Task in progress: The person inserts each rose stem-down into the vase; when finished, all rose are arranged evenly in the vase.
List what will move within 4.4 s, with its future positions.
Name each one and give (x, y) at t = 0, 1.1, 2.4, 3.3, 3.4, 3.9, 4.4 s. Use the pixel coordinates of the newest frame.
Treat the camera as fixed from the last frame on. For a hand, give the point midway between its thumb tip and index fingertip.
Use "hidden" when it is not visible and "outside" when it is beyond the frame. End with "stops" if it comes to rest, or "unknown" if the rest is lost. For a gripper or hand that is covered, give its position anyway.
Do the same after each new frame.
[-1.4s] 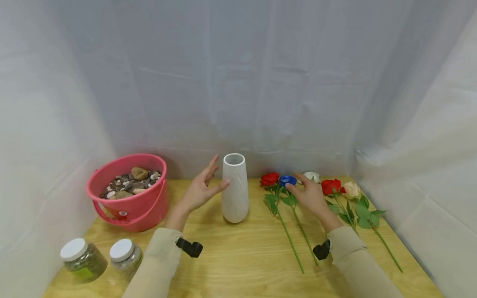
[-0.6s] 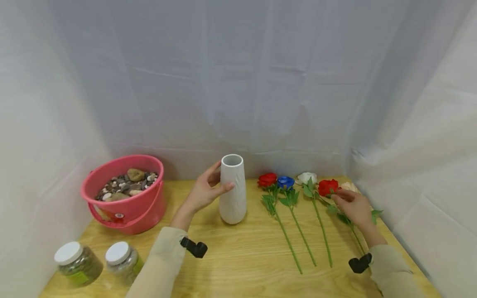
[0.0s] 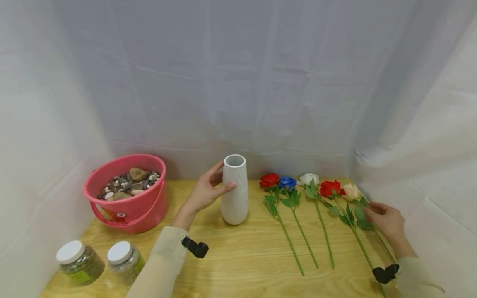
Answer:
peach rose: (363, 213) (364, 216) hidden (340, 174) (334, 170) (313, 150) (296, 128)
right hand: (356, 203) (361, 219) unknown

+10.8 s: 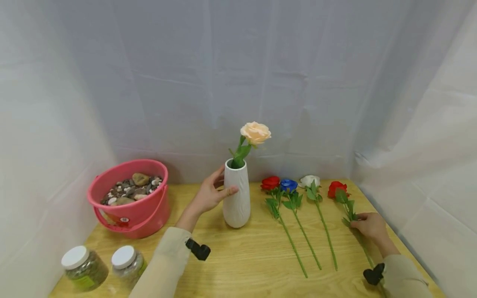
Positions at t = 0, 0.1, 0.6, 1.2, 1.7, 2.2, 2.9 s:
red rose: (350, 215) (352, 214) (348, 196) (343, 174) (337, 153) (329, 143) (320, 125)
right hand: (343, 218) (344, 218) (341, 200) (334, 178) (328, 158) (322, 146) (303, 126)

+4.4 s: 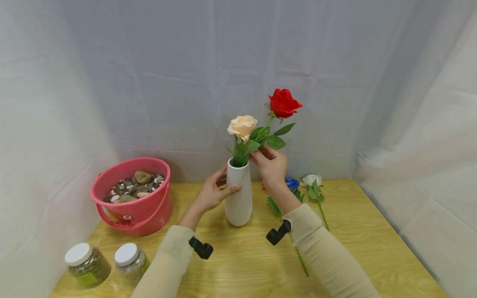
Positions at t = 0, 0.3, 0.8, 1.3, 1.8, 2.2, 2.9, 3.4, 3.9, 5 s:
red rose: hidden (262, 138) (255, 140) (249, 147) (248, 147) (243, 145) (239, 144) (241, 145) (242, 146) (246, 147)

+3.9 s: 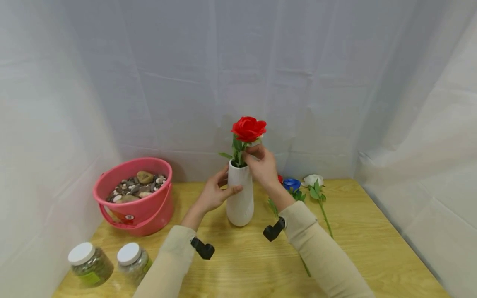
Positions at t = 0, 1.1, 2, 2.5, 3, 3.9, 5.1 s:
white rose: (321, 203) (321, 203) (321, 203) (322, 203) (330, 193) (324, 167) (330, 132)
right hand: (238, 153) (309, 178) (320, 210) (318, 217) (320, 208) (306, 180) (294, 144)

